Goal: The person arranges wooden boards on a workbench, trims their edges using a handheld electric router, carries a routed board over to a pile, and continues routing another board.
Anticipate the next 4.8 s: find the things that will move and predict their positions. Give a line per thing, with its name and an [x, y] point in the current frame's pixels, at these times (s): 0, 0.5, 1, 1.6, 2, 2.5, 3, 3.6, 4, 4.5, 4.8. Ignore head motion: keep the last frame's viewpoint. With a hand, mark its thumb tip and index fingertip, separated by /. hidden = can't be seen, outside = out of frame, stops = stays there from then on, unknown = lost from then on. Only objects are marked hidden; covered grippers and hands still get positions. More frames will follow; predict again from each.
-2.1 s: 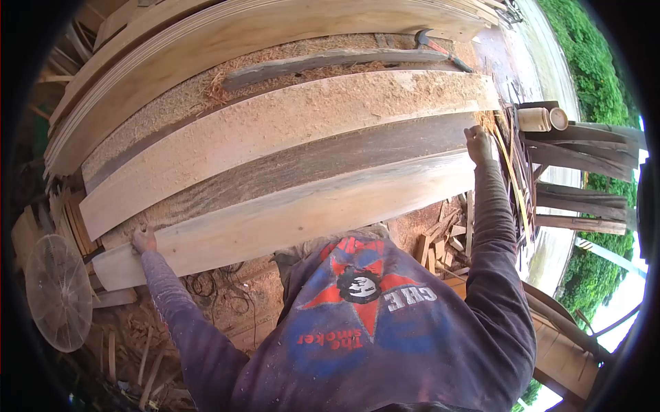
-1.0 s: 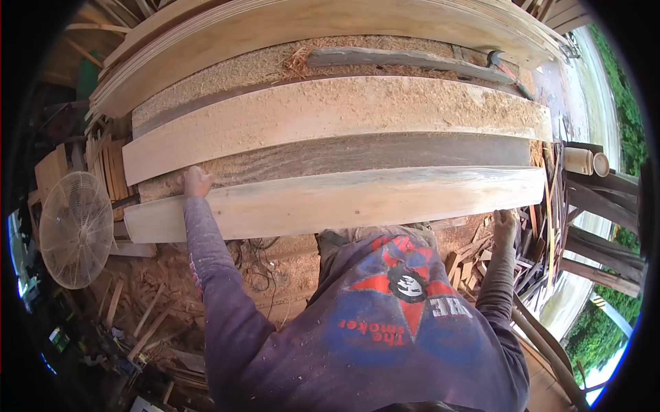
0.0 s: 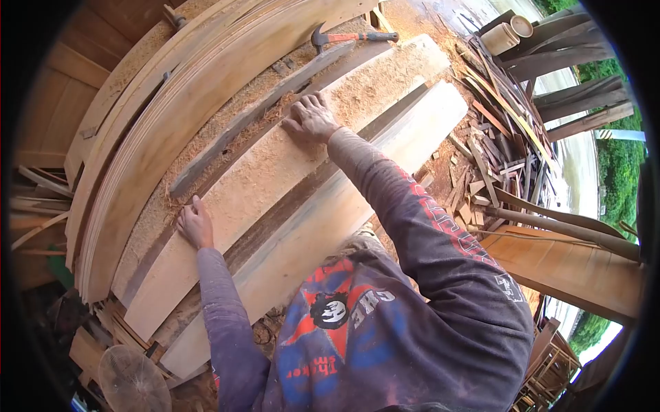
pale board with grey streak: [322, 225] [322, 225] [322, 225] [302, 238] [292, 247] [312, 239] [324, 227] [301, 240] [291, 243] [297, 246] [300, 249]
sawdust-covered board: [273, 172] [259, 200] [278, 192] [250, 208] [261, 199] stops
left hand: [197, 198]/[195, 208] [206, 211]/[206, 221] [207, 203]/[207, 211] [199, 261]/[185, 266] [207, 338]/[216, 329] [213, 331]/[221, 321] [215, 331]/[225, 325] [218, 332]/[231, 326] [214, 333]/[229, 324] [220, 334]/[236, 322] [221, 332]/[227, 325]
right hand: [285, 121]/[294, 108] [292, 133]/[298, 118] [306, 148]/[314, 125] [370, 171]/[389, 148] [404, 166]/[395, 174] [414, 162]/[401, 164] [414, 164]/[403, 172] [395, 165]/[390, 169] [397, 165]/[390, 167] [401, 168]/[396, 169] [403, 171]/[396, 172]

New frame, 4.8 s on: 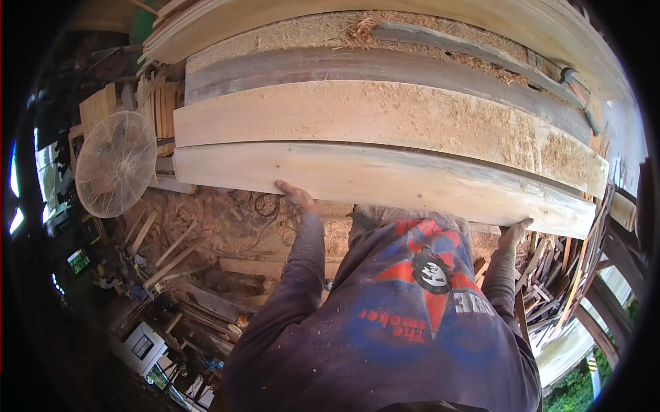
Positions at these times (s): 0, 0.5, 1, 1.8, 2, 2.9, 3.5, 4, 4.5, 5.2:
pale board with grey streak: [387, 177] [434, 184] [428, 183] [393, 190] stops
sawdust-covered board: [397, 113] [397, 113] [397, 113] [439, 125] [433, 130] [423, 118] stops
pair of thin long boards: [418, 6] [418, 6] [418, 6] [418, 6] [418, 6] [402, 4] [444, 14] [373, 165] [368, 138] [422, 166]
left hand: [276, 182]/[281, 180] [281, 182]/[290, 187] [284, 184]/[290, 186] [281, 127]/[256, 144] [280, 125]/[255, 140] [308, 29]/outside [262, 13]/outside [279, 177]/[287, 162] [306, 152]/[311, 142] [339, 148]/[354, 137]
right hand: [531, 218]/[522, 211] [530, 218]/[516, 213] [534, 212]/[516, 207] [526, 171]/[542, 142] [508, 172]/[519, 134] [509, 17]/[522, 2] [553, 42]/[554, 49] [571, 219]/[570, 201] [558, 197]/[558, 185] [567, 197]/[569, 189]

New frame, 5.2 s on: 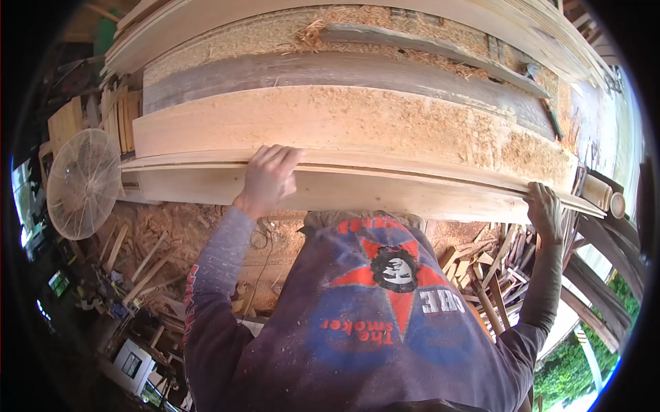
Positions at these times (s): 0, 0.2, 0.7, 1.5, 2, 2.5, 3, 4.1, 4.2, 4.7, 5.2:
pale board with grey streak: [356, 195] [356, 195] [356, 195] [356, 195] [356, 195] [356, 195] [356, 195] [356, 195] [356, 195] [391, 174] [385, 160]
pair of thin long boards: [376, 170] [393, 177] [405, 157] [393, 168] [398, 155] [415, 152] [401, 167] [404, 128] [414, 130] [412, 136] [396, 117]
left hand: [285, 167]/[299, 154] [271, 174]/[283, 162] [278, 164]/[282, 151] [246, 173]/[259, 157] [256, 157]/[256, 142] [258, 151]/[251, 137] [251, 175]/[252, 163] [263, 133]/[262, 118] [266, 129]/[266, 116] [257, 134]/[200, 128] [217, 156]/[221, 147]
right hand: [530, 197]/[532, 189] [521, 196]/[520, 192] [513, 181]/[517, 175] [515, 191]/[515, 188] [521, 183]/[521, 174] [520, 174]/[527, 162] [517, 195]/[523, 185] [515, 171]/[514, 160] [506, 168]/[515, 154] [487, 200]/[485, 213] [495, 190]/[490, 204]

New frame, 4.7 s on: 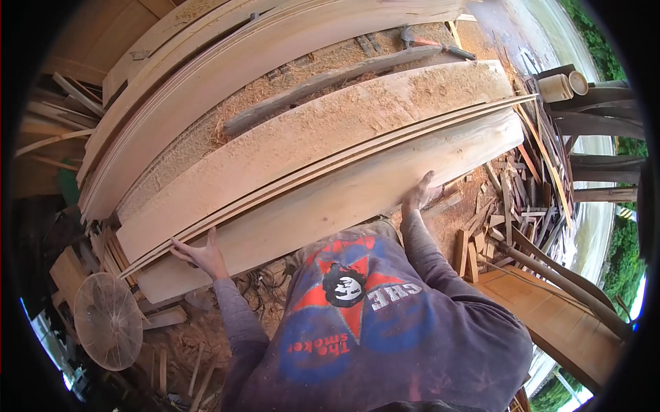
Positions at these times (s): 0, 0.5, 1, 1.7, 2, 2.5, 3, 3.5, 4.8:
pale board with grey streak: [340, 204] [328, 196] [361, 183] stops
pair of thin long boards: [325, 165] [302, 159] stops
teal handheld electric router: hidden hidden hidden [445, 353] [445, 353] [442, 347] [409, 342] [411, 330] [525, 267]
left hand: [213, 228]/[172, 241] [198, 258]/[200, 250] [275, 222]/[260, 203] [286, 185]/[270, 165] [310, 264]/[311, 254] [238, 337]/[226, 332] [381, 346]/[379, 328] [418, 361]/[429, 320] [535, 299]/[558, 275]
right hand: [432, 172]/[444, 184] [430, 159]/[441, 173] [413, 226]/[427, 227] [365, 306]/[365, 304] [422, 355]/[429, 357] [443, 353]/[450, 346] [398, 353]/[404, 342] [411, 350]/[406, 311] [482, 279]/[504, 250]

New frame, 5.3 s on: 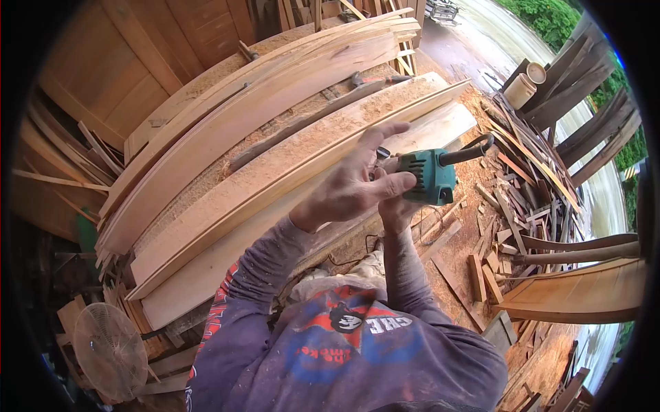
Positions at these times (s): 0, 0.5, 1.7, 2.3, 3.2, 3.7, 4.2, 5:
pair of thin long boards: [291, 180] [291, 180] [316, 193] [344, 171] [383, 151] [397, 151] [409, 150] [410, 145]
teal handheld electric router: [418, 175] [328, 147] [365, 105] [418, 86] [470, 65] [483, 66] [488, 64] [485, 57]
left hand: [411, 182]/[406, 130] [299, 188]/[295, 145] [341, 140]/[349, 109] [390, 114]/[394, 87] [445, 85]/[450, 73] [458, 81]/[460, 67] [465, 78]/[468, 66] [467, 76]/[464, 58]
right hand: [379, 174]/[396, 157] [301, 149]/[310, 138] [339, 104]/[348, 100] [399, 83]/[407, 80] [455, 61]/[461, 61] [467, 63]/[471, 62] [474, 61]/[477, 60] [472, 56]/[477, 55]

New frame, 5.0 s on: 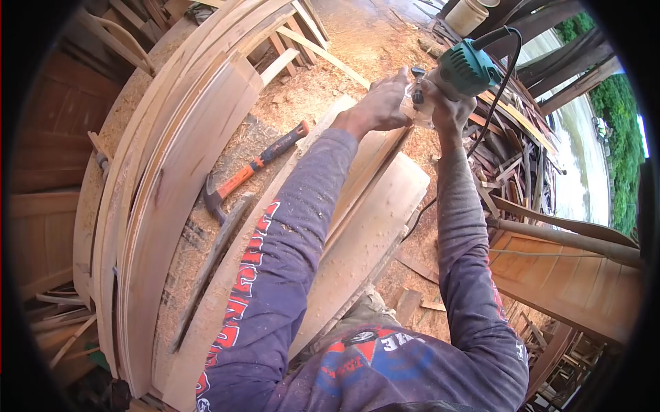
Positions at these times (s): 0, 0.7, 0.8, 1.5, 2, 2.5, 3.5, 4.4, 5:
pair of thin long boards: [330, 232] [313, 258] [309, 265] [267, 328] [244, 365] [227, 384] [208, 405] [210, 402] [209, 395]
teal handheld electric router: [460, 74] [434, 131] [427, 147] [353, 256] [288, 329] [244, 372] outside outside outside
left hand: [412, 122]/[403, 66] [386, 175]/[375, 114] [375, 189]/[365, 127] [324, 272]/[292, 219] [286, 327]/[243, 296] [255, 367]/[211, 352] [223, 401]/[194, 402] [216, 405]/[192, 407] [215, 407]/[195, 403]
right hand: [428, 83]/[439, 71] [397, 141]/[410, 121] [387, 159]/[402, 138] [313, 270]/[328, 241] [268, 338]/[265, 322] [238, 371]/[232, 377] outside outside outside

